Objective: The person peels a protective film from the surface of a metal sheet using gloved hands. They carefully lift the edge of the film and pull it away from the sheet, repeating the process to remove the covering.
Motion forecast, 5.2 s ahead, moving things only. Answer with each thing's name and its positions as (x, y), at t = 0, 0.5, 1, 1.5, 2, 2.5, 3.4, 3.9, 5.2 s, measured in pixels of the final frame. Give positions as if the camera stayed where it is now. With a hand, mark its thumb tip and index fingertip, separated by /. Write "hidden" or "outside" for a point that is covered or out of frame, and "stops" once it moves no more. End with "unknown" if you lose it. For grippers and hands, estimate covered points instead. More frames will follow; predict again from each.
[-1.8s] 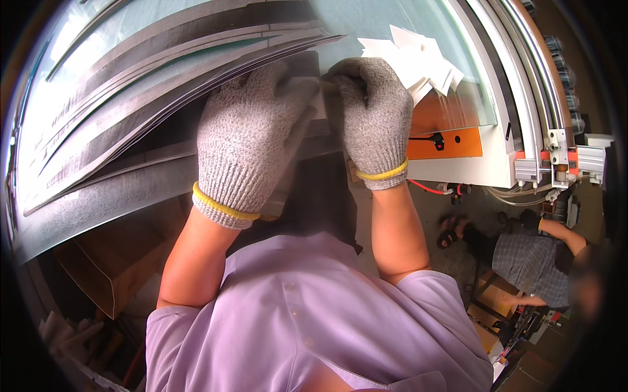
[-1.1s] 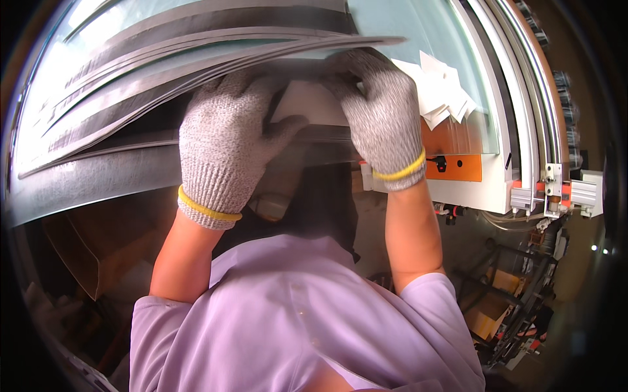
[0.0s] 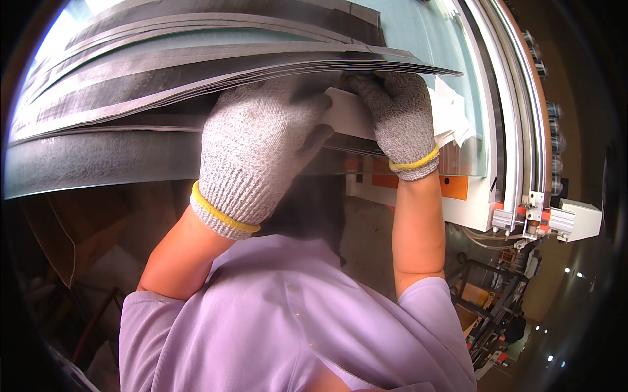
bunch of long dark tapered sheets: (240, 75) (239, 63) (239, 59) (238, 61) (239, 62) (237, 62) (242, 61) (245, 65) (249, 50)
white backing film piece: (349, 114) (350, 114) (338, 115) (340, 115) (341, 116) (335, 120) (345, 115) (346, 114) (415, 110)
left hand: (317, 131)/(322, 102) (315, 128)/(317, 75) (319, 128)/(309, 57) (324, 133)/(310, 57) (320, 135)/(308, 56) (322, 136)/(308, 60) (332, 143)/(319, 57) (325, 142)/(317, 64) (301, 140)/(309, 68)
right hand: (360, 93)/(348, 81) (412, 90)/(414, 80) (365, 116)/(345, 93) (348, 96)/(339, 82) (351, 99)/(341, 78) (345, 127)/(335, 101) (360, 97)/(351, 83) (331, 126)/(345, 90) (418, 107)/(423, 102)

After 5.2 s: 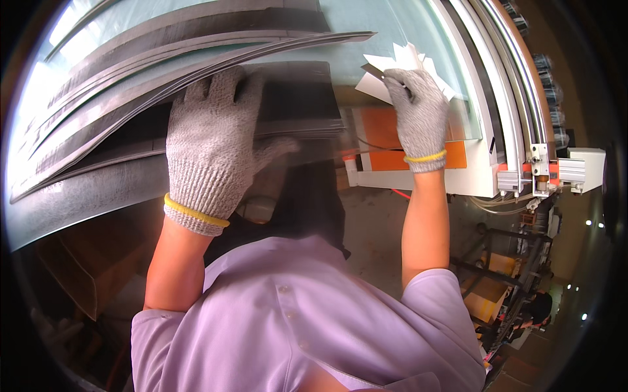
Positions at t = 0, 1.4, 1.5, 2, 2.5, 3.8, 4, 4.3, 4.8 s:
bunch of long dark tapered sheets: (201, 72) (203, 74) (204, 73) (206, 78) (205, 83) (210, 89) stops
white backing film piece: (381, 84) (409, 84) stops
left hand: (270, 140)/(258, 72) (281, 131)/(269, 89) (281, 129)/(270, 89) (280, 132)/(267, 88) (263, 107)/(251, 99) (296, 114)/(310, 90) (296, 115)/(307, 90) stops
right hand: (384, 81)/(390, 74) (385, 105)/(384, 90) (372, 115)/(368, 97) (364, 118)/(361, 104) (337, 93)/(347, 85) (340, 85)/(337, 77) stops

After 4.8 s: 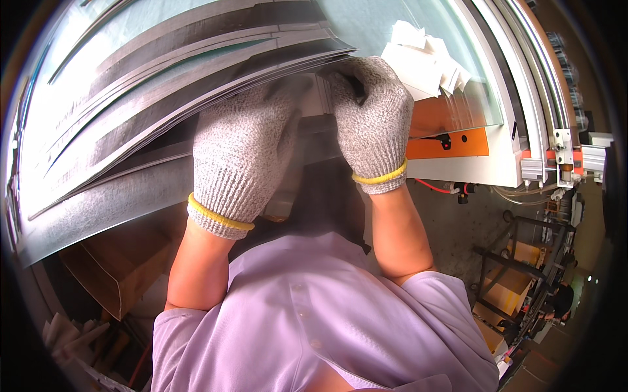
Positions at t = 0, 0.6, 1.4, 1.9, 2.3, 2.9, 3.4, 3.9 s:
bunch of long dark tapered sheets: (196, 98) (197, 100) (185, 102) (191, 98) (169, 103) (176, 106) (174, 111) (185, 115)
white backing film piece: (312, 98) (313, 99) (296, 97) (281, 99) (408, 62) (418, 72) stops
left hand: (284, 114)/(294, 87) (285, 118)/(295, 88) (290, 124)/(263, 75) (268, 150)/(234, 87) (276, 133)/(237, 73) (270, 145)/(235, 80) (246, 119)/(231, 109) (292, 134)/(283, 104)
right hand: (333, 78)/(331, 70) (332, 79)/(329, 71) (311, 79)/(314, 70) (306, 84)/(309, 76) (442, 73)/(445, 63) (341, 94)/(341, 84) (323, 86)/(316, 79) (325, 79)/(322, 69)

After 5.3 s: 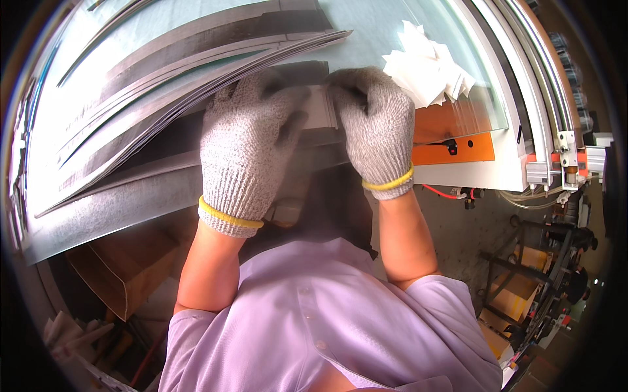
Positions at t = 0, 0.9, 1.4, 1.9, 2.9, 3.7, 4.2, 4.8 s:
bunch of long dark tapered sheets: (201, 90) (201, 90) (199, 91) (189, 87) (182, 90) (186, 93) (178, 95) (181, 104)
white backing film piece: (315, 107) (315, 107) (315, 107) (315, 107) (429, 89) stops
left hand: (295, 115)/(299, 89) (295, 115)/(298, 91) (297, 117)/(297, 88) (301, 121)/(277, 66) (302, 144)/(266, 66) (299, 147)/(265, 66) (274, 117)/(251, 71) (185, 128)/(183, 101)
right hand: (333, 91)/(328, 85) (338, 88)/(336, 80) (333, 93)/(332, 87) (333, 90)/(332, 79) (469, 83)/(468, 73) (354, 59)/(350, 52) (325, 69)/(330, 57) (331, 54)/(330, 57)

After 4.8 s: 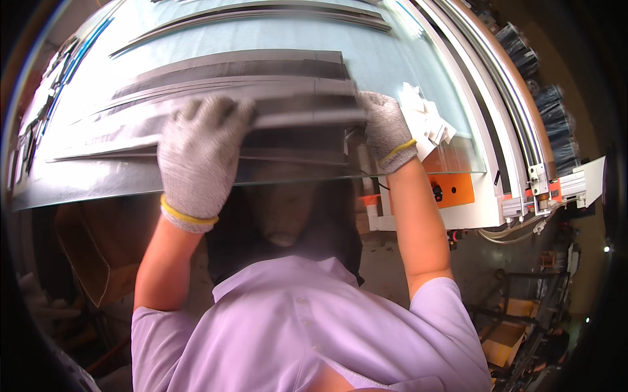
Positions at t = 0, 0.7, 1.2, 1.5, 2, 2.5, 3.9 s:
bunch of long dark tapered sheets: (221, 116) (209, 123) (219, 67) (227, 79) stops
left hand: (243, 125)/(247, 105) (150, 155)/(174, 135) (149, 95)/(154, 81) (176, 130)/(174, 100) (318, 155)/(321, 139) (317, 159)/(323, 140) (327, 158)/(332, 135)
right hand: (347, 100)/(344, 103) (377, 107)/(361, 89) (362, 41)/(355, 38) (377, 41)/(366, 27) (352, 129)/(352, 124) (354, 132)/(351, 127) (351, 126)/(351, 122)

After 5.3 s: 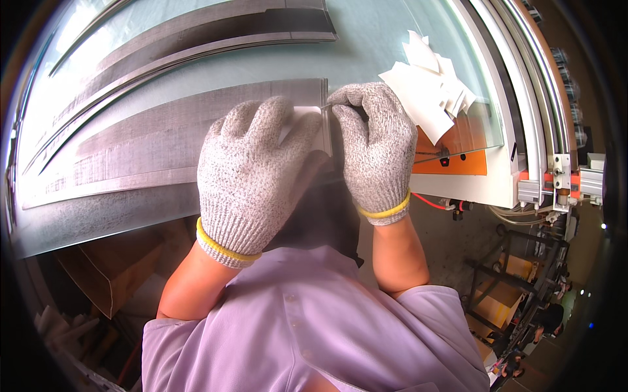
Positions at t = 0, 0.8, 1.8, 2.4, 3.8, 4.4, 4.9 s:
white backing film piece: (310, 125) (310, 125) (280, 126) (281, 127) (290, 131) (296, 125) (296, 125)
small thin metal blade: (327, 106) (348, 95) (265, 99) (262, 99) hidden hidden hidden
left hand: (310, 155)/(315, 119) (276, 165)/(272, 142) (285, 170)/(273, 142) (284, 169)/(273, 141) (287, 177)/(276, 149) (279, 163)/(266, 121) (311, 167)/(313, 133)
right hand: (340, 108)/(339, 101) (356, 97)/(355, 77) (284, 95)/(273, 88) (263, 106)/(269, 93) (273, 112)/(272, 100) (346, 104)/(346, 94) (334, 122)/(332, 107)

